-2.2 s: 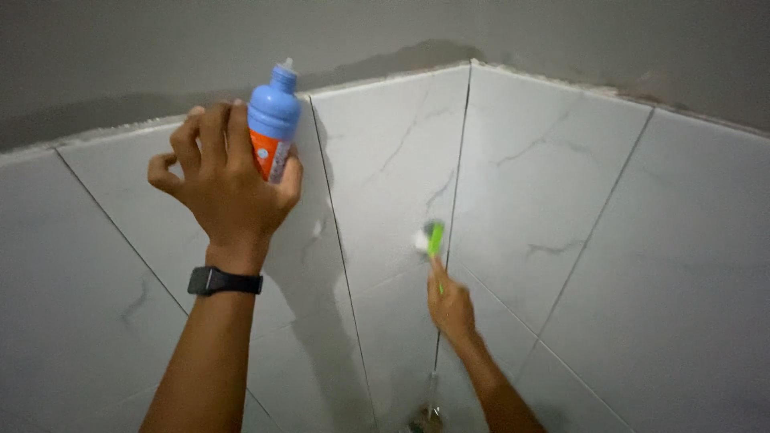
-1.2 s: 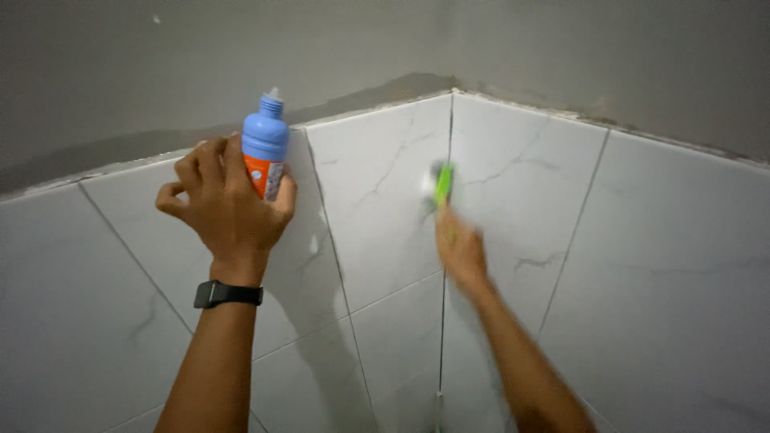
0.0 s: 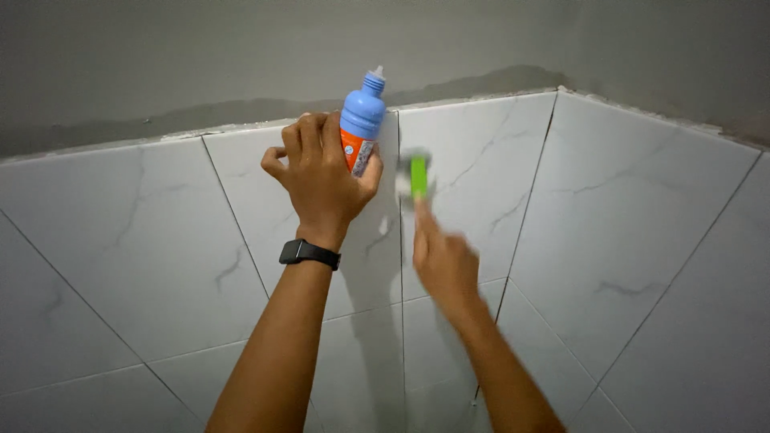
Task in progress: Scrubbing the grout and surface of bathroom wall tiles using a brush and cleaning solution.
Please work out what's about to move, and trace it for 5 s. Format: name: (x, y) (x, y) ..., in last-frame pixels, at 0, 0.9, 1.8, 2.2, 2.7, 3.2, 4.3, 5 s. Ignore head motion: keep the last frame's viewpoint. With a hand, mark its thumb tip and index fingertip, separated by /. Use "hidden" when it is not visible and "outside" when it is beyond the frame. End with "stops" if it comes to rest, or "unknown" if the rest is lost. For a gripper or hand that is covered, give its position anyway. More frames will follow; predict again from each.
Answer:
blue cleaner bottle with orange label: (360, 129) (363, 127) (361, 126) (363, 131) (355, 131) (350, 137) (349, 141) (326, 145)
green scrub brush: (421, 195) (417, 293) (423, 284) (426, 134) (446, 229) (449, 282) (505, 149) (499, 145)
left hand: (370, 154)/(338, 121) (374, 155)/(337, 124) (372, 154)/(334, 124) (369, 158)/(334, 125) (366, 159)/(328, 127) (364, 164)/(328, 131) (357, 172)/(326, 138) (336, 170)/(298, 136)
right hand: (419, 228)/(422, 200) (414, 322)/(420, 296) (422, 315)/(428, 292) (418, 179)/(420, 143) (447, 260)/(450, 252) (445, 307)/(449, 283) (500, 188)/(502, 166) (493, 177)/(496, 161)

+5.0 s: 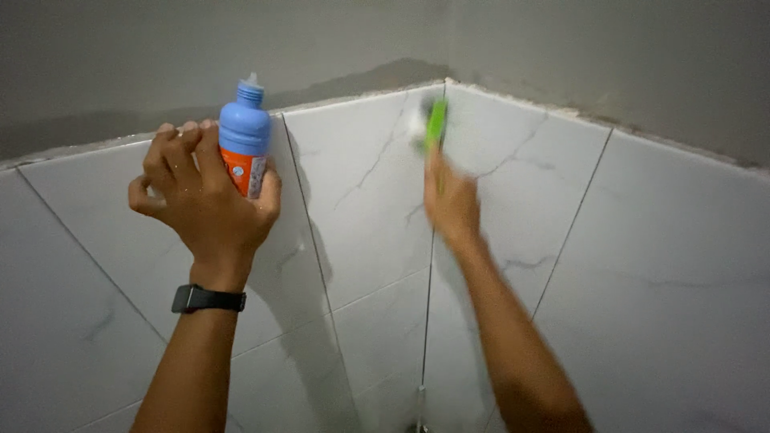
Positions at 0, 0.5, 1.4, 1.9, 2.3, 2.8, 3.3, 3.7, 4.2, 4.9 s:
blue cleaner bottle with orange label: (244, 143) (243, 135) (253, 149) (260, 154) (257, 136) (252, 131) (255, 141) (258, 139) stops
green scrub brush: (434, 142) (431, 278) (431, 158) (323, 191) (417, 143) (345, 259) (328, 137) (349, 276) (345, 216) (342, 154)
left hand: (259, 171)/(210, 134) (253, 171)/(215, 134) (267, 177)/(217, 125) (273, 181)/(225, 128) (272, 169)/(223, 125) (271, 164)/(224, 123) (272, 165)/(227, 129) (273, 167)/(225, 129) (277, 175)/(232, 129) (277, 167)/(227, 122)
right hand: (430, 174)/(433, 158) (429, 289)/(434, 275) (425, 186)/(423, 189) (339, 219)/(333, 194) (411, 179)/(415, 161) (350, 286)/(351, 260) (331, 184)/(330, 151) (349, 304)/(351, 278) (339, 259)/(342, 227) (342, 199)/(347, 173)

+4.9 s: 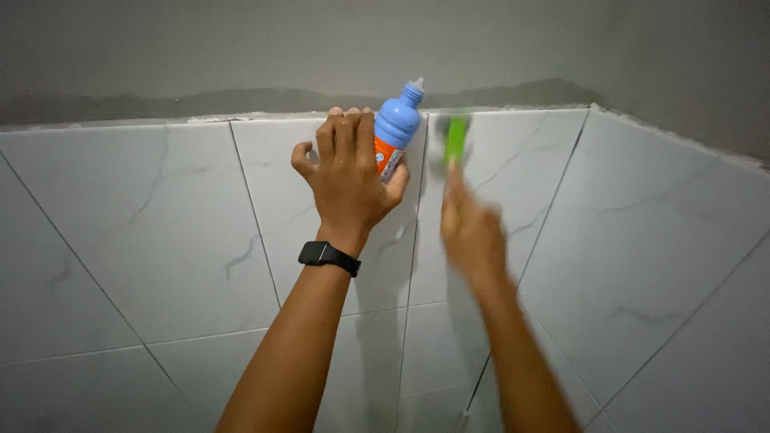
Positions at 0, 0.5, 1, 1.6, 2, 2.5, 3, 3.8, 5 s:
blue cleaner bottle with orange label: (393, 133) (398, 133) (400, 136) (395, 140) (394, 143) (399, 139) (405, 152) (406, 161) (403, 162)
green scrub brush: (455, 158) (481, 179) (476, 299) (507, 220) (531, 199) (523, 280) (590, 123) (572, 139) (442, 283)
left hand: (400, 161)/(369, 114) (403, 162)/(372, 118) (404, 163)/(374, 118) (398, 170)/(369, 127) (401, 174)/(373, 131) (401, 171)/(378, 133) (409, 178)/(384, 136) (410, 185)/(388, 141) (405, 188)/(386, 152)
right hand: (448, 202)/(454, 177) (474, 216)/(477, 202) (471, 319)/(477, 298) (505, 244)/(504, 235) (526, 235)/(530, 211) (522, 301)/(529, 281) (579, 157)/(589, 129) (562, 173)/(563, 158) (443, 306)/(446, 285)

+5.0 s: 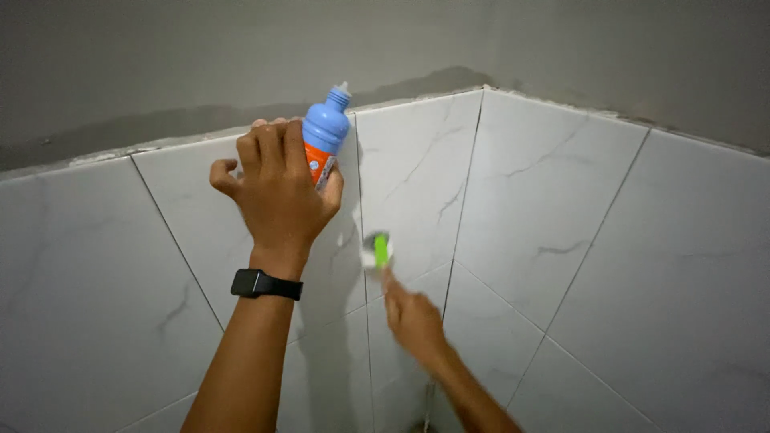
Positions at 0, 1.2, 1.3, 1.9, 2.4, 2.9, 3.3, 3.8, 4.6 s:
blue cleaner bottle with orange label: (321, 141) (324, 145) (325, 147) (323, 135) (319, 136) (323, 133) (320, 128) (310, 125) (316, 123)
green scrub brush: (384, 265) (408, 138) (380, 147) (434, 129) (378, 237) (384, 138) (374, 274) (376, 163) (396, 189)
left hand: (328, 170)/(298, 131) (332, 181)/(299, 130) (331, 180)/(300, 133) (331, 169)/(298, 119) (326, 169)/(294, 121) (333, 164)/(300, 123) (330, 161)/(298, 117) (326, 153)/(290, 119) (329, 154)/(294, 119)
right hand: (389, 289)/(389, 266) (417, 173)/(416, 153) (392, 185)/(390, 157) (444, 166)/(447, 129) (382, 271)/(381, 238) (384, 189)/(381, 147) (377, 308)/(379, 274) (377, 209)/(379, 169) (395, 226)/(398, 195)

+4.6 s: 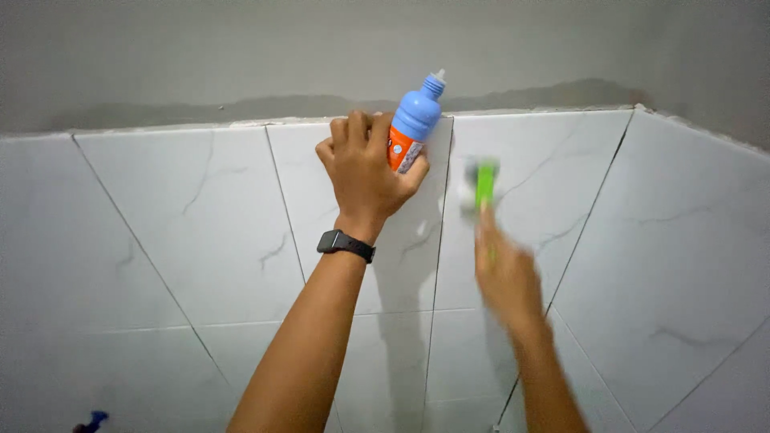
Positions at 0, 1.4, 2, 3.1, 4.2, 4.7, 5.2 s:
blue cleaner bottle with orange label: (411, 127) (416, 186) (399, 244) (393, 248) (383, 260) (388, 258) (399, 254)
green scrub brush: (485, 201) (477, 173) (469, 235) (453, 349) (503, 179) (479, 320) (501, 307)
left hand: (419, 157)/(393, 122) (420, 204)/(398, 159) (401, 257)/(387, 217) (395, 263)/(379, 222) (392, 271)/(370, 232) (398, 268)/(372, 229) (406, 269)/(382, 228)
right hand: (478, 238)/(487, 208) (465, 221)/(479, 182) (457, 275)/(470, 240) (449, 372)/(457, 348) (491, 219)/(503, 191) (478, 342)/(481, 324) (500, 330)/(505, 310)

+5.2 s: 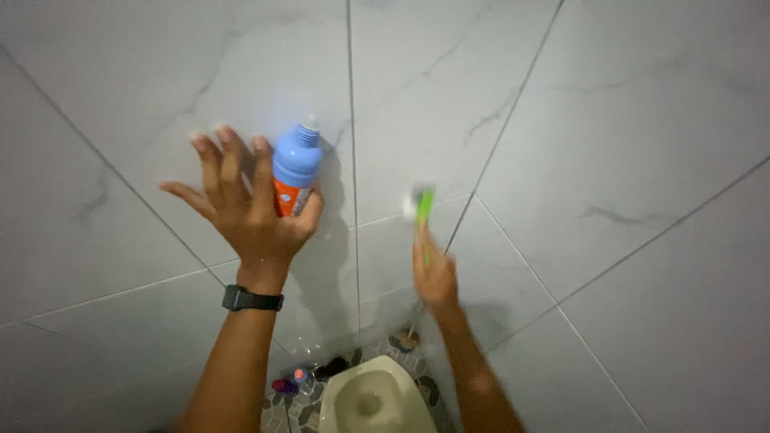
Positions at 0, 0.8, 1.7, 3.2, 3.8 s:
blue cleaner bottle with orange label: (295, 173) (296, 190) (283, 203) (233, 183) (239, 194)
green scrub brush: (422, 219) (439, 235) (444, 196) (342, 256) (351, 160)
left hand: (308, 191)/(262, 139) (314, 200)/(275, 163) (313, 211)/(280, 192) (261, 192)/(235, 171) (265, 205)/(242, 178)
right hand: (420, 243)/(426, 221) (437, 247)/(443, 231) (440, 216)/(449, 194) (340, 279)/(350, 254) (344, 200)/(358, 162)

